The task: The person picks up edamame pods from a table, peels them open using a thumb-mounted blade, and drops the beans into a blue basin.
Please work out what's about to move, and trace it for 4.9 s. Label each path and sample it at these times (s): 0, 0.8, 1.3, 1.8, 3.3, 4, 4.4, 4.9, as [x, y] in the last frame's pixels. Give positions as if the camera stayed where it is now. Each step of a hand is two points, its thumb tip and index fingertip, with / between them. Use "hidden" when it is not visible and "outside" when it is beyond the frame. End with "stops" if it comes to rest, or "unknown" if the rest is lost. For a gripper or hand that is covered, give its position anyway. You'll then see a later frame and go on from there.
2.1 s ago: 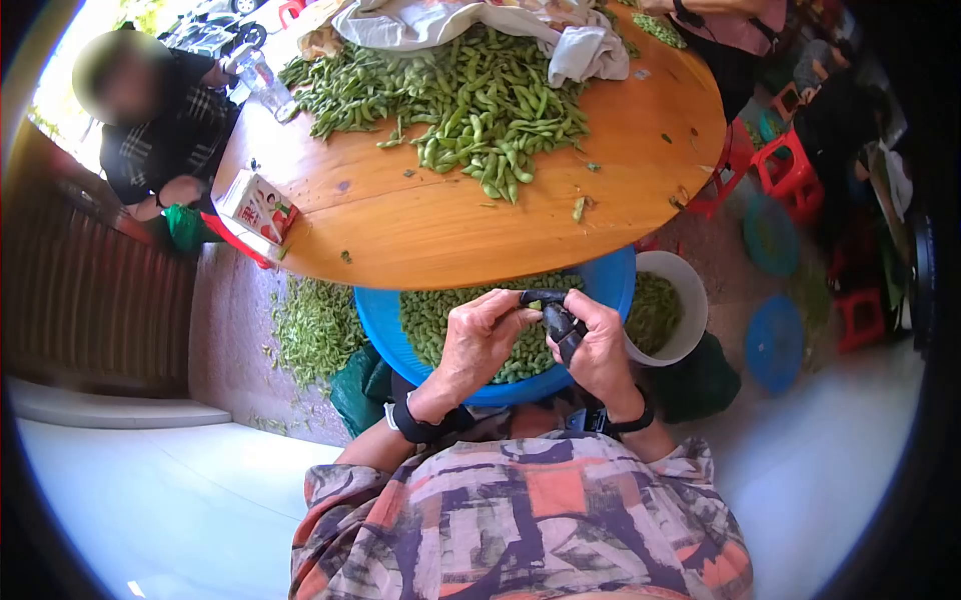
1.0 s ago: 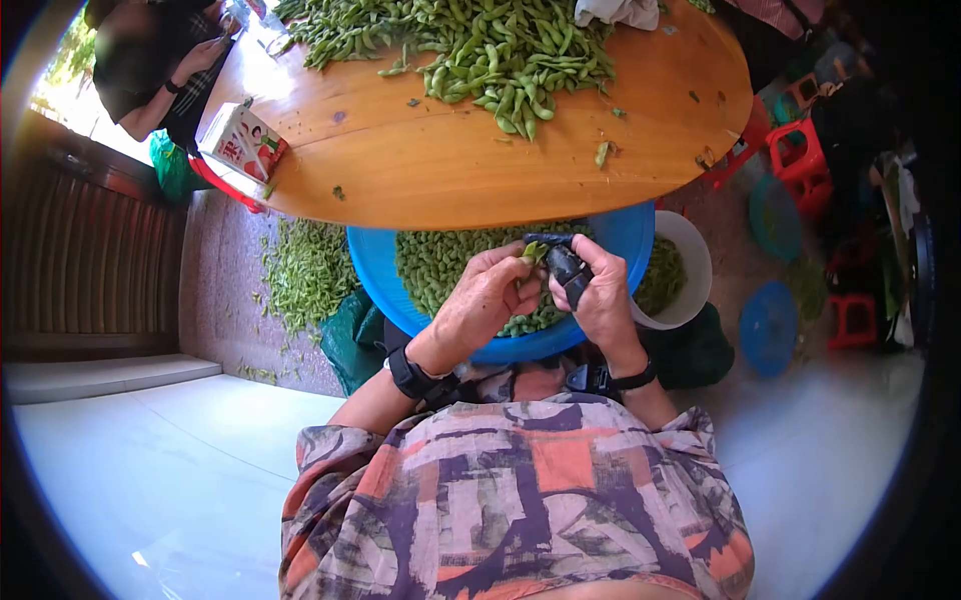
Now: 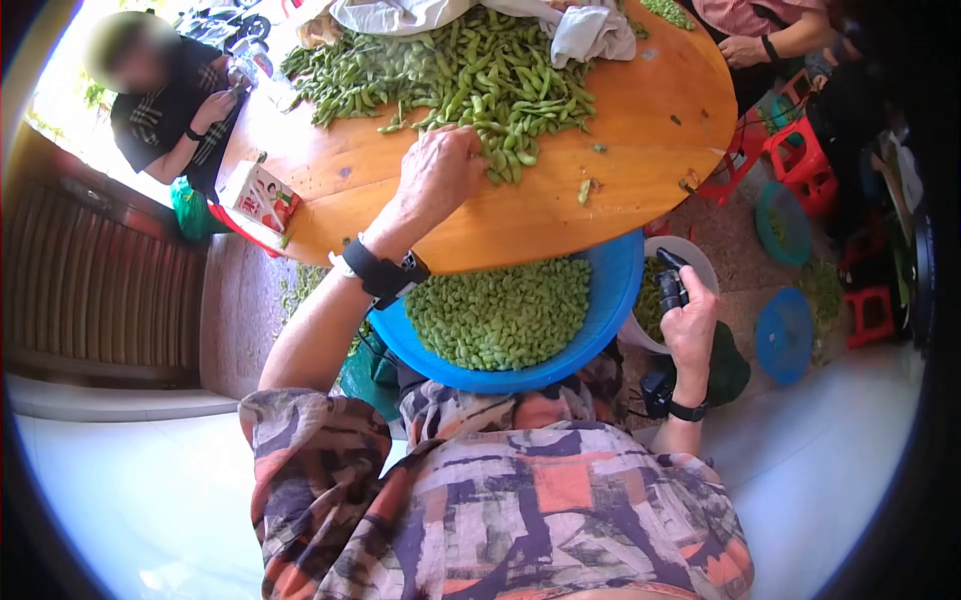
green edamame pod: hidden [480, 197] [547, 283] [547, 295] [533, 323] [530, 303] [540, 324] [535, 318]
left hand: [482, 165]/[469, 153] [515, 209]/[511, 200] [544, 292]/[540, 294] [543, 306]/[550, 307] [523, 323]/[540, 300] [526, 302]/[536, 298] [538, 331]/[537, 329] [538, 327]/[540, 330]
right hand: [680, 293]/[675, 269] [611, 281]/[595, 242] [567, 303]/[560, 284] [579, 293]/[556, 300] [561, 328]/[550, 324] [552, 308]/[548, 280] [557, 320]/[549, 287] [553, 321]/[541, 307]

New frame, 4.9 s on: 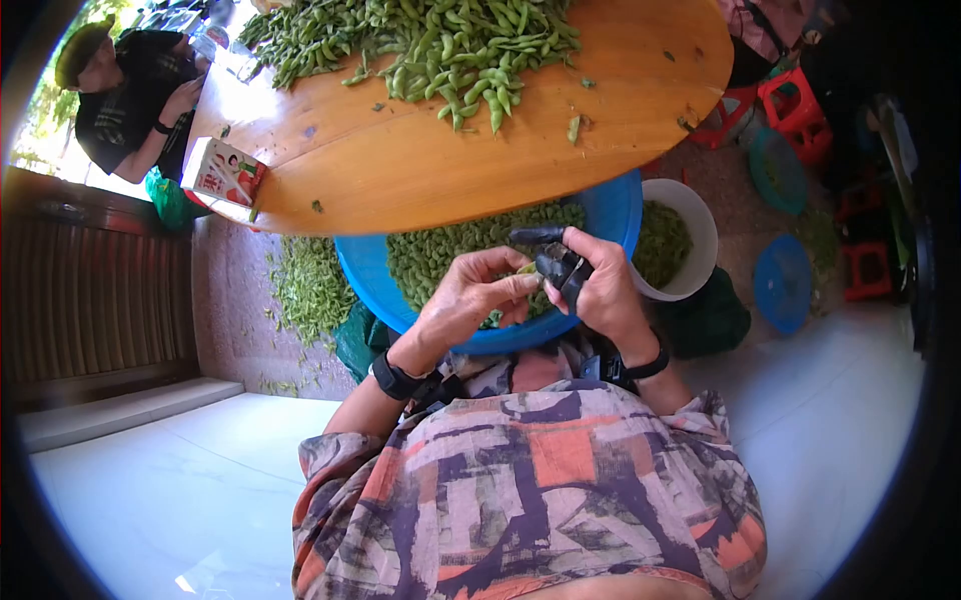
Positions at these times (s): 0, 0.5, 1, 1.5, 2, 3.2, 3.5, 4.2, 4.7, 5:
green edamame pod: hidden hidden hidden [544, 196] [553, 242] [529, 263] [515, 246] [513, 231] [528, 230] [531, 232]
left hand: [532, 280]/[534, 283] [527, 266]/[538, 255] [452, 119]/[441, 112] [525, 220]/[524, 213] [537, 260]/[524, 236] [532, 271]/[531, 253] [511, 242]/[536, 238] [507, 235]/[531, 235] [525, 234]/[535, 251] [525, 240]/[520, 257]
right hand: [549, 273]/[534, 257] [569, 262]/[563, 247] [731, 233]/[730, 216] [584, 222]/[563, 228] [580, 237]/[563, 250] [571, 293]/[557, 275] [545, 292]/[535, 264] [539, 275]/[532, 237] [549, 245]/[547, 257] [553, 248]/[547, 227]

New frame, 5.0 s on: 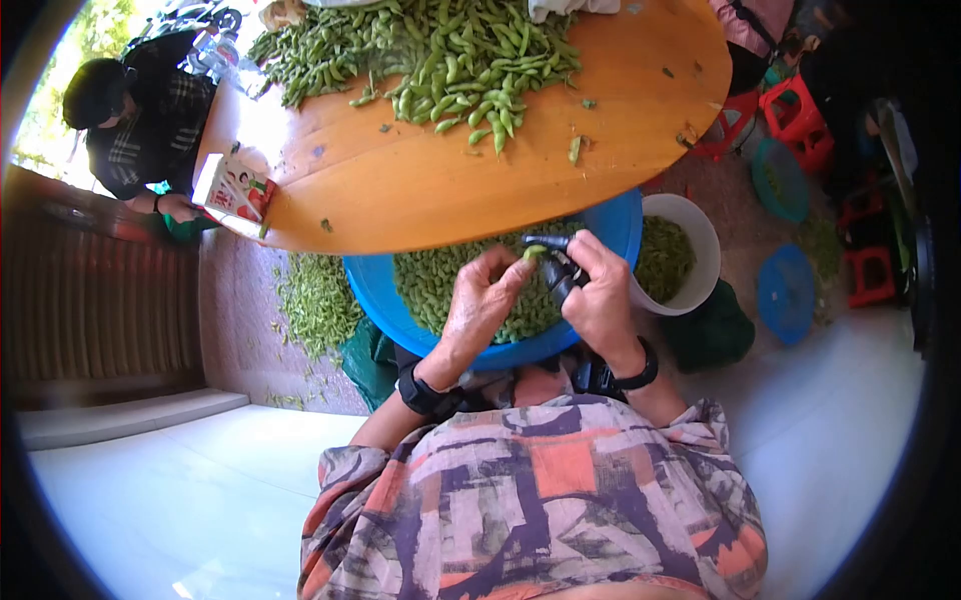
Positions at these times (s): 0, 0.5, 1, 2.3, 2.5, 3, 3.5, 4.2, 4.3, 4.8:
green edamame pod: [533, 252] [523, 250] [539, 261] [531, 206] [532, 192] [544, 204] [528, 200] [547, 172] [539, 180] [518, 190]
left hand: [528, 259]/[523, 276] [521, 252]/[533, 282] [529, 269]/[545, 278] [514, 224]/[513, 231] [519, 201]/[524, 217] [533, 214]/[529, 225] [516, 208]/[530, 214] [507, 188]/[510, 181] [531, 200]/[529, 198] [518, 211]/[509, 208]
right hand: [555, 267]/[549, 248] [561, 254]/[546, 251] [579, 255]/[554, 250] [566, 231]/[540, 234] [562, 203]/[538, 203] [559, 224]/[547, 207] [556, 222]/[549, 202] [568, 194]/[557, 178] [559, 199]/[551, 180] [576, 223]/[559, 182]

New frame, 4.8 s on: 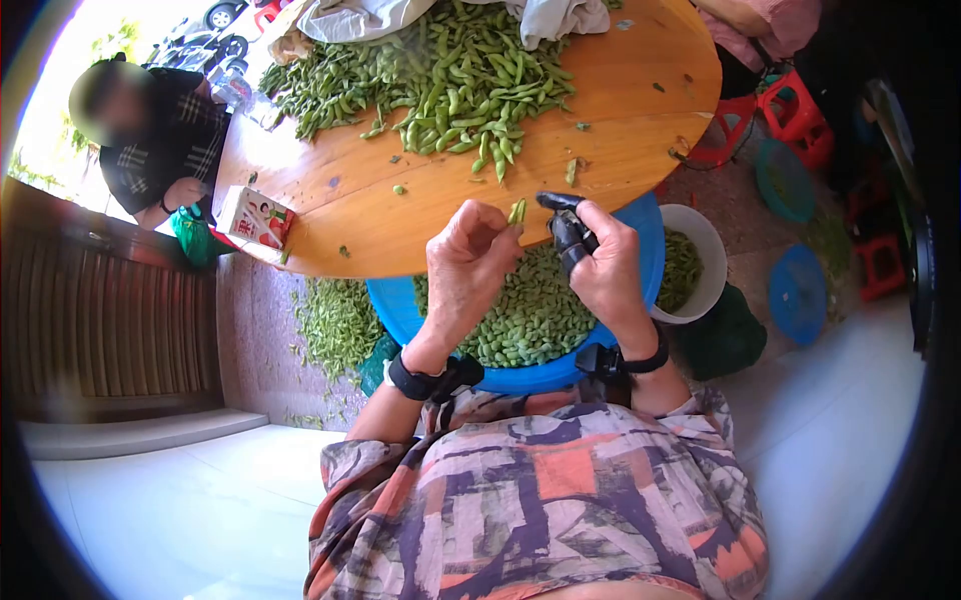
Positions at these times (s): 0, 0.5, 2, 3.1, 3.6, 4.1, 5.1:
green edamame pod: [518, 214] [529, 230] [589, 250] hidden hidden hidden hidden
green edamame pod: hidden hidden hidden hidden [543, 238] [542, 253] [544, 275]
left hand: [518, 233]/[510, 231] [521, 256]/[523, 251] [515, 307]/[528, 280] [490, 159]/[480, 151] [537, 262]/[530, 256] [531, 277]/[525, 274] [542, 287]/[539, 271]
right hand: [573, 242]/[555, 205] [565, 264]/[543, 265] [623, 286]/[618, 275] [706, 277]/[706, 263] [577, 245]/[554, 260] [574, 262]/[554, 275] [577, 296]/[566, 276]

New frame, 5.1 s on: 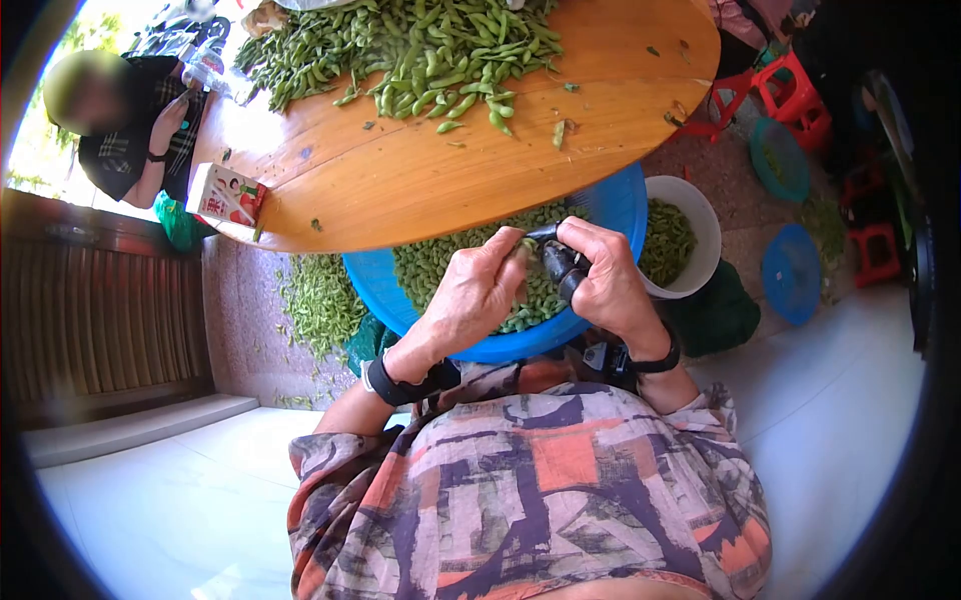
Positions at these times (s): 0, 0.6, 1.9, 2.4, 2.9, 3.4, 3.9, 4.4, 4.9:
green edamame pod: [529, 244] [516, 239] [512, 241] [641, 211] hidden hidden hidden hidden hidden
green edamame pod: [500, 123] [500, 123] [500, 123] [500, 123] [495, 121] [541, 231] [535, 242] [523, 257] [702, 202]
left hand: [526, 257]/[524, 240] [516, 240]/[534, 220] [508, 246]/[516, 249] [526, 287]/[538, 282] [477, 122]/[500, 112] [531, 237]/[525, 225] [525, 256]/[510, 246] [520, 274]/[520, 243] [480, 204]/[486, 185]
right hand: [565, 267]/[553, 246] [539, 273]/[534, 243] [543, 262]/[540, 244] [662, 244]/[663, 227] [703, 245]/[700, 203] [557, 240]/[542, 245] [559, 254]/[543, 261] [549, 277]/[541, 265] [710, 244]/[711, 218]

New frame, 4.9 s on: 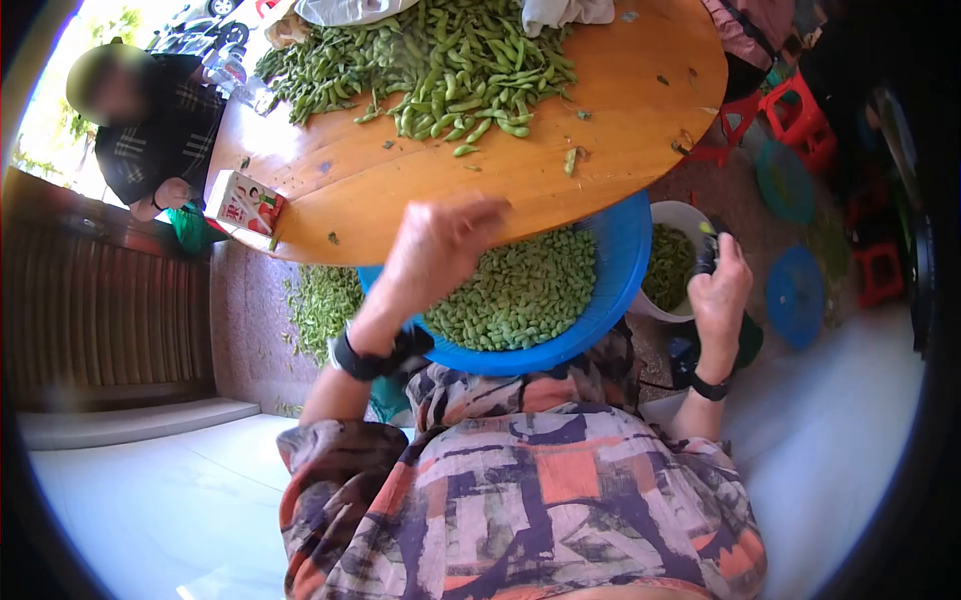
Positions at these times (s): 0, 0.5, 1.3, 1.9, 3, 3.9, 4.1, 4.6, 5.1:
small green edamame pod: [466, 150] [480, 152] [557, 269] hidden hidden hidden hidden hidden hidden
green edamame pod: hidden hidden hidden hidden [551, 259] [551, 275] [540, 276] [536, 259] [523, 276]
left hand: [494, 227]/[501, 208] [467, 155]/[471, 154] [546, 267]/[550, 277] [512, 133]/[521, 125] [549, 274]/[534, 273] [545, 288]/[537, 281] [541, 281]/[535, 293] [532, 262]/[536, 277] [524, 273]/[534, 255]
right hand: [712, 269]/[713, 244] [656, 261]/[654, 250] [579, 269]/[554, 267] [728, 280]/[732, 241] [575, 270]/[562, 269] [576, 274]/[554, 280] [559, 290]/[554, 284] [548, 284]/[545, 275] [546, 295]/[538, 269]

